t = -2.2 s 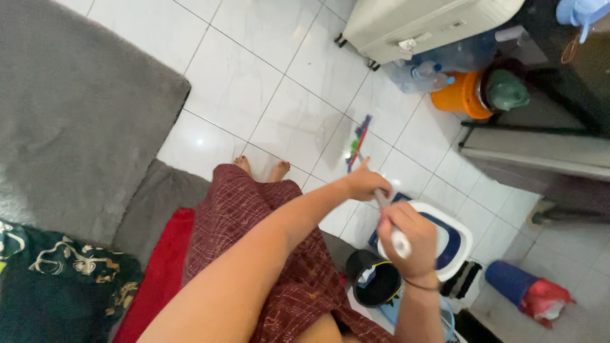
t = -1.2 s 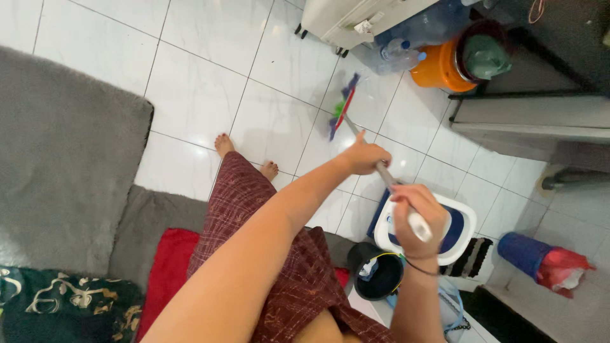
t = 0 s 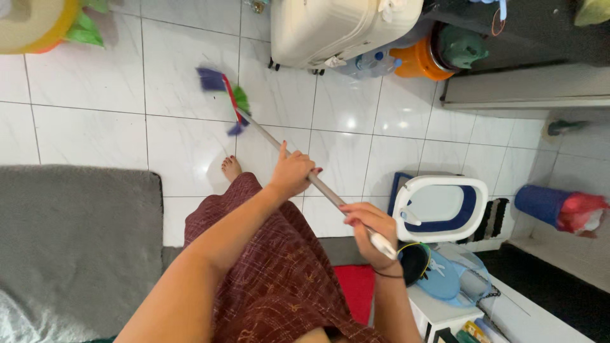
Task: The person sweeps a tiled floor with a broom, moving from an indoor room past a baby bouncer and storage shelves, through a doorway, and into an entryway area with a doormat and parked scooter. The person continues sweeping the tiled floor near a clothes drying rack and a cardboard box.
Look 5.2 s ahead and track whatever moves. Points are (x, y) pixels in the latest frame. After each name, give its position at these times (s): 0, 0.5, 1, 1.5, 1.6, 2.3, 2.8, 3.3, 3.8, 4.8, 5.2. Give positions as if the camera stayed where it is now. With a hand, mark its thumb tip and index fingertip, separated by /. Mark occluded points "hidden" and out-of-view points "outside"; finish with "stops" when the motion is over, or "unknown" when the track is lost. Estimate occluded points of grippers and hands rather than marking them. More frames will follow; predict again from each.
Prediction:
broom with purple and green bristles: (276, 145) (228, 154) (224, 106) (240, 15) (253, 4) outside (87, 21) (35, 78) outside outside outside
left hand: (323, 172)/(312, 176) (276, 162)/(268, 168) (264, 108)/(265, 108) (308, 17)/(302, 16) (295, 19)/(286, 13) (215, 6)/outside (155, 33)/(158, 31) (104, 68)/(107, 65) (55, 102)/(52, 102) (25, 88)/(21, 95) outside
right hand: (359, 219)/(352, 220) (290, 203)/(284, 205) (272, 124)/(267, 129) outside outside outside outside (55, 23)/(66, 37) outside outside outside

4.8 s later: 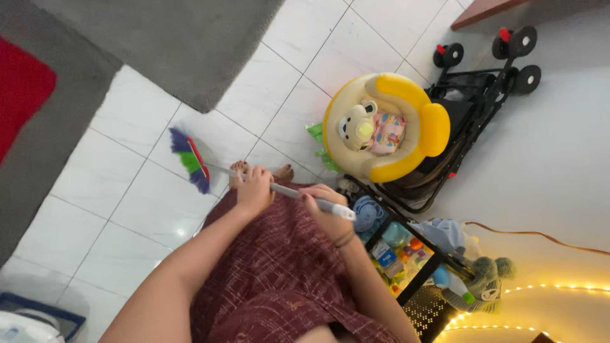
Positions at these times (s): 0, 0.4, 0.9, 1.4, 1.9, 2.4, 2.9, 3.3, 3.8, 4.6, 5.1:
broom with purple and green bristles: (257, 182) (325, 128) (304, 126) (368, 21) outside (414, 41) (533, 9) outside outside outside outside
left hand: (278, 183)/(276, 176) (342, 142)/(345, 138) (313, 129)/(320, 121) (368, 69)/(360, 65) (392, 42)/(395, 34) (385, 71)/(400, 70) (479, 61)/(495, 59) outside outside outside outside
right hand: (312, 192)/(306, 189) (353, 190)/(351, 184) (325, 154)/(324, 149) (403, 82)/(401, 71) (386, 54)/(391, 44) (418, 50)/(422, 44) (605, 26)/(602, 20) outside outside outside outside

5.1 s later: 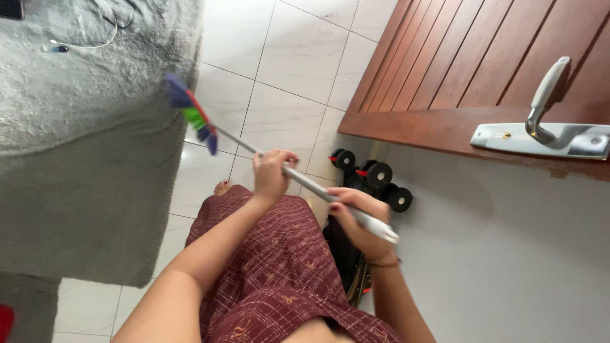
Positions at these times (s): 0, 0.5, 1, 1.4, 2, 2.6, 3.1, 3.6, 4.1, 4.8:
broom with purple and green bristles: (272, 164) (292, 83) (221, 44) outside outside outside outside outside (348, 60) (315, 115)
left hand: (293, 157)/(294, 156) (305, 92)/(308, 94) (243, 59)/(246, 60) outside outside outside outside outside (326, 119)/(317, 108) (293, 146)/(289, 147)
right hand: (331, 202)/(331, 201) (300, 141)/(298, 129) (224, 62)/(220, 52) outside outside outside outside outside (358, 75)/(365, 69) (310, 177)/(303, 161)

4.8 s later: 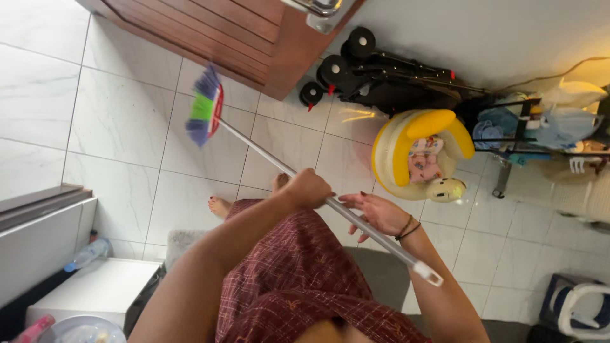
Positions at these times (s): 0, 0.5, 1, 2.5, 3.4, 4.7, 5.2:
broom with purple and green bristles: (291, 173) (386, 206) (346, 203) (241, 111) (300, 158) (333, 177) (330, 160)
brown wooden door with silver handle: (243, 38) (243, 38) (223, 32) (44, 209) (38, 152) (228, 37) outside
left hand: (321, 196)/(322, 198) (299, 48)/outside (296, 28)/outside (106, 243)/(77, 243) (150, 206)/(144, 201) (306, 63)/(335, 19) (336, 166)/(336, 159)
right hand: (359, 201)/(341, 199) (395, 240)/(397, 250) (360, 237)/(357, 231) (269, 130)/(269, 132) (344, 188)/(339, 173) (360, 182)/(345, 178) (341, 183)/(340, 183)

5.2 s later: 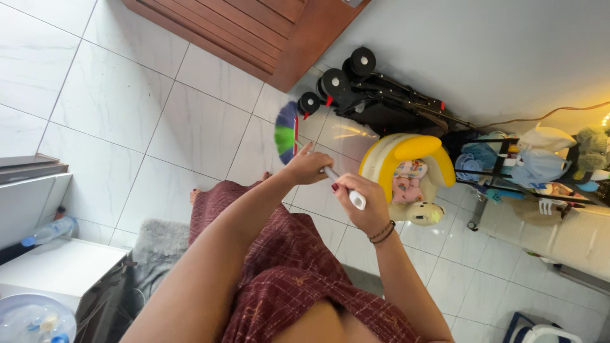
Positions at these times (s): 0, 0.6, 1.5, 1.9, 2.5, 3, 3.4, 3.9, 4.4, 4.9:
broom with purple and green bristles: (319, 164) (309, 148) (124, 43) (31, 13) outside outside outside outside outside outside
left hand: (323, 172)/(324, 165) (327, 161)/(323, 156) (184, 65)/(183, 66) (124, 31)/(120, 33) outside outside outside outside outside outside
right hand: (329, 183)/(328, 183) (368, 188)/(361, 191) (131, 41)/(135, 45) outside outside outside outside outside outside outside

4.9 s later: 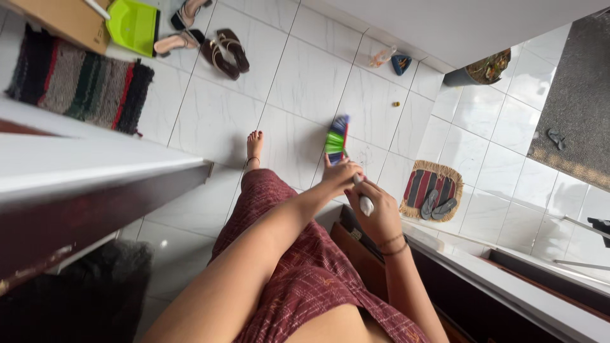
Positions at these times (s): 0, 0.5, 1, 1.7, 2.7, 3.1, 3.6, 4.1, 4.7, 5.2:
broom with purple and green bristles: (351, 171) (292, 23) (383, 57) (418, 93) (548, 86) (545, 59) (555, 48) (558, 23) (547, 28) (535, 58)
left hand: (362, 175)/(361, 174) (302, 54)/(308, 56) (375, 95)/(376, 97) (395, 123)/(402, 128) (496, 117)/(517, 118) (498, 96)/(501, 102) (504, 88)/(508, 92) (506, 59)/(511, 59) (496, 60)/(505, 59) (487, 87)/(493, 87)
right hand: (351, 192)/(356, 192) (330, 49)/(327, 53) (411, 53)/(406, 63) (445, 99)/(441, 104) outside/(609, 84) outside outside outside (609, 0)/outside (600, 37)/(597, 41)

